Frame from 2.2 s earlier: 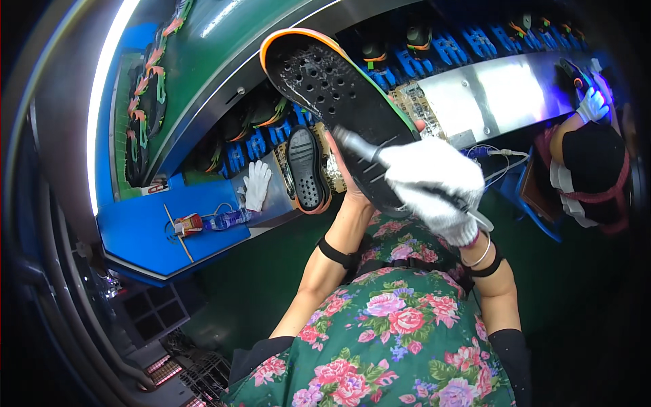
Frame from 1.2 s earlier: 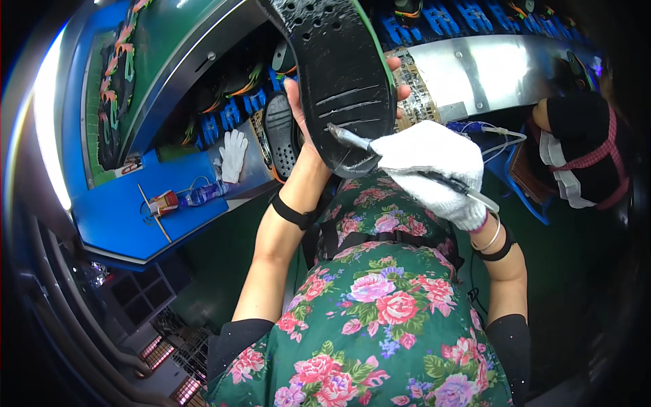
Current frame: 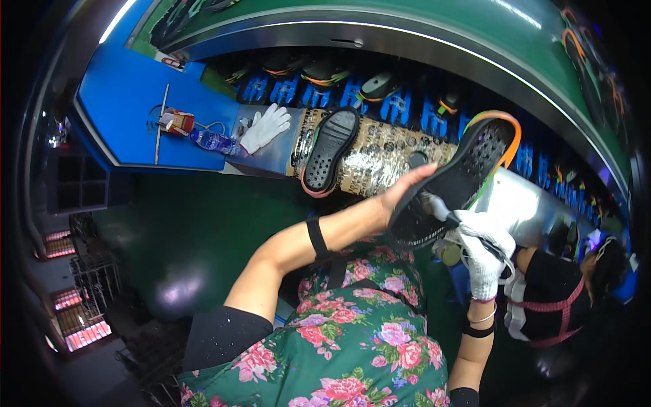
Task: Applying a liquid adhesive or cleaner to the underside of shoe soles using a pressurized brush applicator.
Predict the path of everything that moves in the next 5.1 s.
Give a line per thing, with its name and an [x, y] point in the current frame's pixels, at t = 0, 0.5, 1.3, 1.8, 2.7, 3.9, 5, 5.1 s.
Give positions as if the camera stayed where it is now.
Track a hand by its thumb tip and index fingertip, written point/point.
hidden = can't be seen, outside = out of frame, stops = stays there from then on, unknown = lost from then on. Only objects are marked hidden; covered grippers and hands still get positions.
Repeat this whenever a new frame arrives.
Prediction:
brush applicator with hose: [457, 223] [460, 223] [466, 209] [457, 195] [464, 199] [459, 206] [472, 216] [474, 216]
black sole with orange heel: [456, 178] [409, 162] outside stops
black sole with orange heel: hidden hidden outside outside [199, 5] [170, 43] hidden hidden
left hand: [432, 163]/[460, 183] [380, 164]/[413, 170] [274, 3]/[338, 0] outside [219, 27]/[185, 22] [201, 111]/[145, 88] outside outside
right hand: [465, 231]/[464, 225] [466, 244]/[474, 229] [478, 207]/[479, 195] [470, 199]/[471, 189] [473, 201]/[477, 189] [468, 208]/[472, 197] [482, 219]/[482, 208] [484, 221]/[485, 209]

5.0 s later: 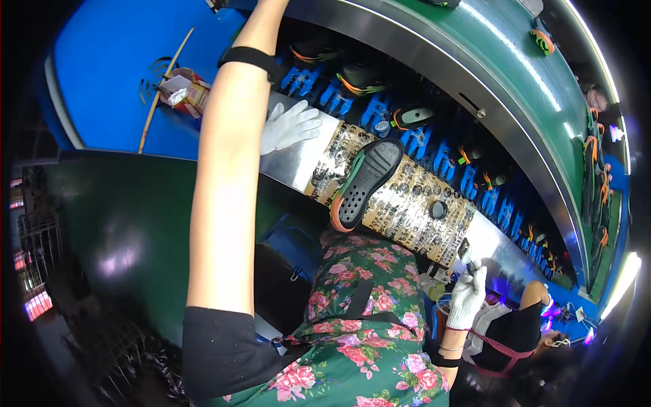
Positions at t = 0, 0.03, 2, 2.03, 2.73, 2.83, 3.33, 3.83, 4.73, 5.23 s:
brush applicator with hose: [472, 267] [473, 267] [461, 257] [461, 257] [465, 268] [469, 264] [511, 273] [511, 281] [542, 267] [520, 262]
black sole with orange heel: hidden hidden hidden hidden [586, 187] [576, 178] [386, 208] [449, 275] [485, 261] [488, 235]
left hand: outside outside [535, 129]/[547, 76] [542, 144]/[556, 93] [575, 177]/[577, 168] [565, 158]/[569, 146] [432, 90]/[435, 110] [449, 226]/[470, 266] [461, 225]/[504, 249] [463, 217]/[493, 228]
right hand: [480, 271]/[481, 261] [480, 273]/[482, 263] [465, 263]/[468, 256] [465, 264]/[468, 256] [466, 272]/[470, 267] [470, 268]/[474, 261] [512, 281]/[518, 268] [508, 291]/[515, 275] [522, 286]/[538, 275] [499, 297]/[517, 282]

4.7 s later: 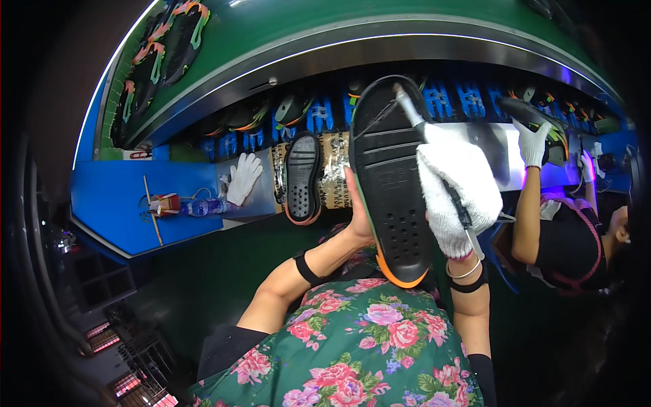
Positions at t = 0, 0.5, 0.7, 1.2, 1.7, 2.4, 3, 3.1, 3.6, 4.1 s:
brush applicator with hose: [427, 137] [378, 158] [400, 151] [378, 195] [393, 184] [398, 207] [407, 209] [401, 212] [410, 211] [395, 202]
black sole with orange heel: [392, 178] [387, 150] [378, 161] [370, 157] [363, 151] [366, 125] [366, 120] [367, 116] [373, 104] [366, 97]
left hand: [335, 165]/[398, 152] [330, 159]/[388, 139] [335, 161]/[385, 148] [333, 159]/[390, 159] [316, 144]/[399, 157] [299, 126]/[398, 136] [295, 118]/[399, 127] [293, 116]/[399, 123] [309, 99]/[406, 114] [288, 104]/[398, 95]
right hand: [422, 180]/[419, 153] [394, 211]/[383, 183] [386, 221]/[371, 189] [387, 223]/[376, 202] [388, 228]/[380, 210] [399, 234]/[392, 220] [409, 238]/[407, 224] [406, 239]/[403, 228] [414, 236]/[411, 221] [400, 240]/[393, 221]

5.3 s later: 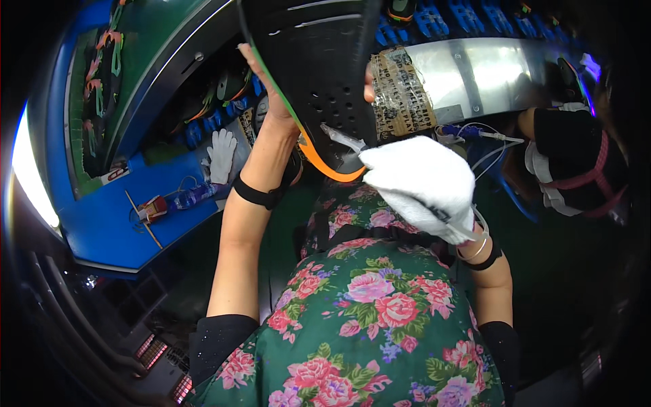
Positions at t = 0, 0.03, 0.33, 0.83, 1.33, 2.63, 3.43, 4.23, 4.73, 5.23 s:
brush applicator with hose: [374, 157] [372, 158] [365, 182] [389, 181] [443, 143] [329, 95] [352, 82] [362, 107] [345, 171] [358, 153]
black sole with orange heel: [320, 66] [326, 63] [355, 73] [411, 83] [369, 86] [359, 105] [341, 88] [313, 61] [301, 56] [316, 57]
left hand: [224, 56]/[351, 31] [226, 52]/[356, 32] [262, 43]/[376, 42] [356, 28]/[402, 54] [343, 73]/[375, 78] [315, 120]/[373, 108] [298, 102]/[358, 84] [269, 78]/[359, 43] [255, 71]/[345, 27] [245, 71]/[344, 20]
right hand: [375, 206]/[369, 196] [377, 201]/[366, 192] [377, 214]/[362, 209] [396, 205]/[382, 205] [413, 151]/[409, 125] [358, 143]/[321, 114] [371, 123]/[351, 93] [371, 151]/[358, 139] [367, 191]/[353, 181] [367, 187]/[352, 183]

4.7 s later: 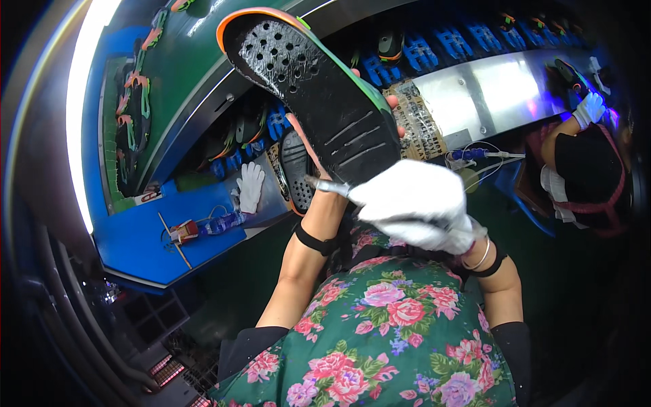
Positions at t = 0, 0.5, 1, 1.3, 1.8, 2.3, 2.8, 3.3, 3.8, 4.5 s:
brush applicator with hose: [361, 195] [372, 180] [357, 231] [368, 214] [368, 209] [384, 97] [387, 132] [375, 161] [434, 166] [440, 145]
black sole with orange heel: [320, 97] [333, 98] [337, 115] [380, 107] [375, 115] [370, 143] [166, 130] hidden hidden hidden
left hand: [282, 110]/[356, 69] [274, 111]/[354, 63] [266, 110]/[372, 84] [314, 97]/[360, 89] [319, 102]/[353, 104] [329, 145]/[381, 140] [140, 150]/[162, 101] [151, 132]/[162, 120] outside [278, 17]/[269, 8]
right hand: [380, 213]/[367, 203] [382, 210]/[368, 205] [375, 241]/[365, 237] [383, 244]/[364, 239] [383, 237]/[377, 235] [391, 127]/[378, 119] [401, 139]/[398, 121] [382, 165]/[379, 150] [436, 171]/[435, 158] [441, 153]/[441, 135]

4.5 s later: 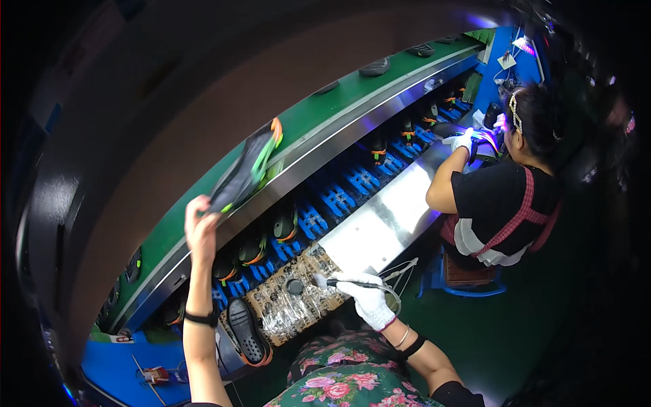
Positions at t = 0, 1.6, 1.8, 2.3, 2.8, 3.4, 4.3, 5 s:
brush applicator with hose: [340, 283] [236, 283] [233, 312] [239, 295] [246, 325] [261, 329] [271, 337] [281, 342]
black sole with orange heel: [244, 171] [267, 315] [267, 311] [264, 308] [259, 301] [254, 300] [235, 294] [230, 291]
left hand: [211, 215]/[205, 208] [228, 323]/[263, 296] [233, 318]/[267, 292] [228, 312]/[256, 283] [238, 317]/[265, 290] [223, 308]/[273, 292] [198, 306]/[246, 281] [191, 301]/[245, 276]
right hand: [342, 288]/[338, 275] [254, 309]/[233, 299] [254, 328]/[234, 319] [260, 327]/[242, 313] [261, 341]/[243, 335] [276, 348]/[260, 341] [286, 350]/[274, 347] [290, 348]/[283, 344]

